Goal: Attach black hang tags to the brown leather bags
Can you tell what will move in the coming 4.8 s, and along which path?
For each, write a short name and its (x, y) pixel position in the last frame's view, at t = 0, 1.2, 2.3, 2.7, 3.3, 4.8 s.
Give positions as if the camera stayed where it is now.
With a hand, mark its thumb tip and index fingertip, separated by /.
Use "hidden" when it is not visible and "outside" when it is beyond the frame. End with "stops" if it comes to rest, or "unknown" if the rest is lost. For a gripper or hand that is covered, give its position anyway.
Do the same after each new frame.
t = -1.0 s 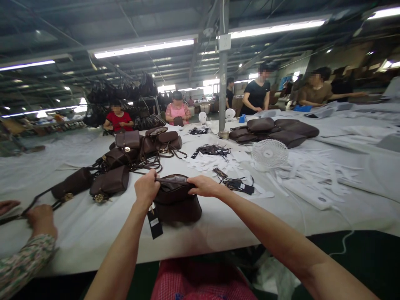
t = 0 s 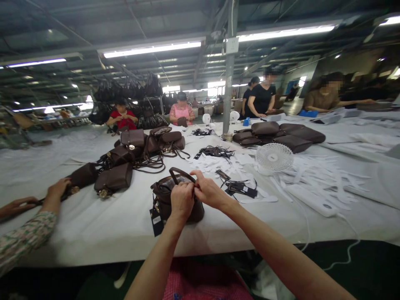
brown leather handbag with black hang tag: (175, 200) (174, 202) (190, 202) (197, 196) (191, 200) (198, 201)
left hand: (193, 189)/(194, 190) (198, 192)/(199, 192) (181, 184)/(181, 188) (193, 184)/(192, 189) (167, 193)/(171, 190) (175, 199)/(187, 194)
right hand: (198, 189)/(190, 176) (203, 196)/(204, 187) (200, 195)/(205, 192) (214, 184)/(213, 181) (197, 188)/(190, 184) (189, 196)/(189, 200)

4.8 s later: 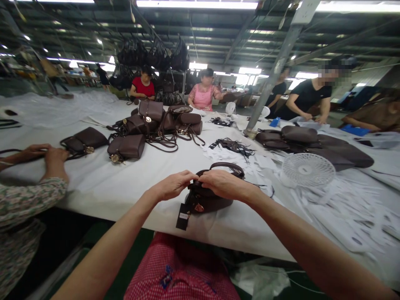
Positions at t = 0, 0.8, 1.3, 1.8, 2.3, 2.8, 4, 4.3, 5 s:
brown leather handbag with black hang tag: (212, 192) (212, 191) (213, 189) (210, 189) (218, 191) (222, 187) (214, 188) (214, 187) (222, 187)
left hand: (189, 183)/(202, 181) (193, 188)/(197, 186) (194, 189)/(200, 187) (204, 194)/(200, 193) (206, 192)/(206, 188) (209, 184)/(208, 180) (217, 193)/(209, 184) (216, 188)/(210, 184) (224, 193)/(223, 172)
right hand: (204, 184)/(202, 188) (208, 189)/(207, 195) (205, 184)/(203, 187) (202, 187)/(198, 187) (216, 186)/(208, 184) (251, 172)/(252, 170) (231, 167)/(228, 170) (226, 165)/(226, 166) (226, 177)/(227, 175)

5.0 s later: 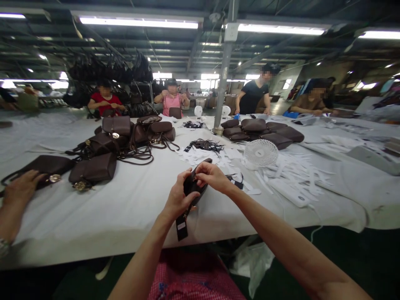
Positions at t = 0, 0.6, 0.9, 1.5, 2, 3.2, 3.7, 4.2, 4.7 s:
left hand: (197, 193)/(192, 174) (197, 201)/(195, 177) (189, 199)/(193, 181) (197, 192)/(193, 179) (193, 190)/(188, 178) (191, 194)/(195, 177) (191, 188)/(186, 177) (197, 190)/(193, 177) (196, 191)/(192, 179)
right hand: (196, 177)/(197, 175) (195, 183)/(197, 182) (196, 186)/(198, 185) (197, 182)/(195, 180) (197, 183)/(193, 180) (193, 185)/(191, 189) (197, 180)/(193, 180) (199, 179)/(199, 181) (193, 184)/(198, 189)

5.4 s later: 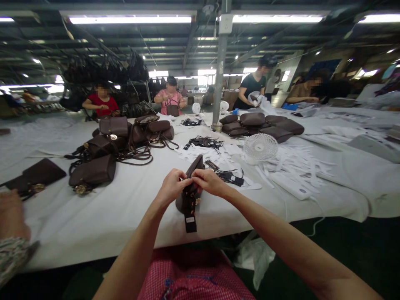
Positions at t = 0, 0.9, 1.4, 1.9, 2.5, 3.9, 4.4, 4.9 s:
left hand: (190, 181)/(187, 184) (184, 191)/(183, 176) (189, 186)/(183, 173) (188, 185)/(181, 172) (191, 189)/(186, 174) (194, 186)/(188, 180) (183, 199)/(190, 180) (186, 195)/(191, 181)
right hand: (192, 180)/(194, 184) (183, 182)/(180, 178) (181, 180)/(186, 184) (183, 183)/(181, 179) (193, 173)/(190, 177) (181, 184)/(183, 182) (189, 185)/(191, 182) (189, 186)/(192, 185)

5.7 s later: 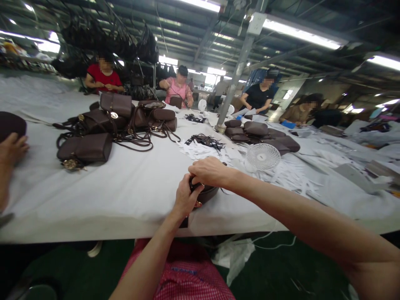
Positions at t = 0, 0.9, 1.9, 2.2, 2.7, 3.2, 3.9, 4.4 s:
brown leather handbag with black hang tag: (204, 188) (209, 188) (214, 180) (216, 178) (215, 180) (212, 181) (213, 183) (214, 190)
left hand: (201, 187)/(196, 180) (200, 187)/(197, 181) (208, 187)/(207, 178) (211, 189)/(208, 178) (214, 189)/(209, 177) (209, 190)/(206, 176) (210, 191)/(206, 179) (211, 191)/(209, 179)
right hand: (194, 179)/(195, 177) (197, 179)/(196, 181) (211, 184)/(210, 189) (212, 185)/(216, 192) (221, 183)/(220, 180) (217, 178)/(214, 180) (210, 182)/(215, 189) (208, 182)/(212, 190)

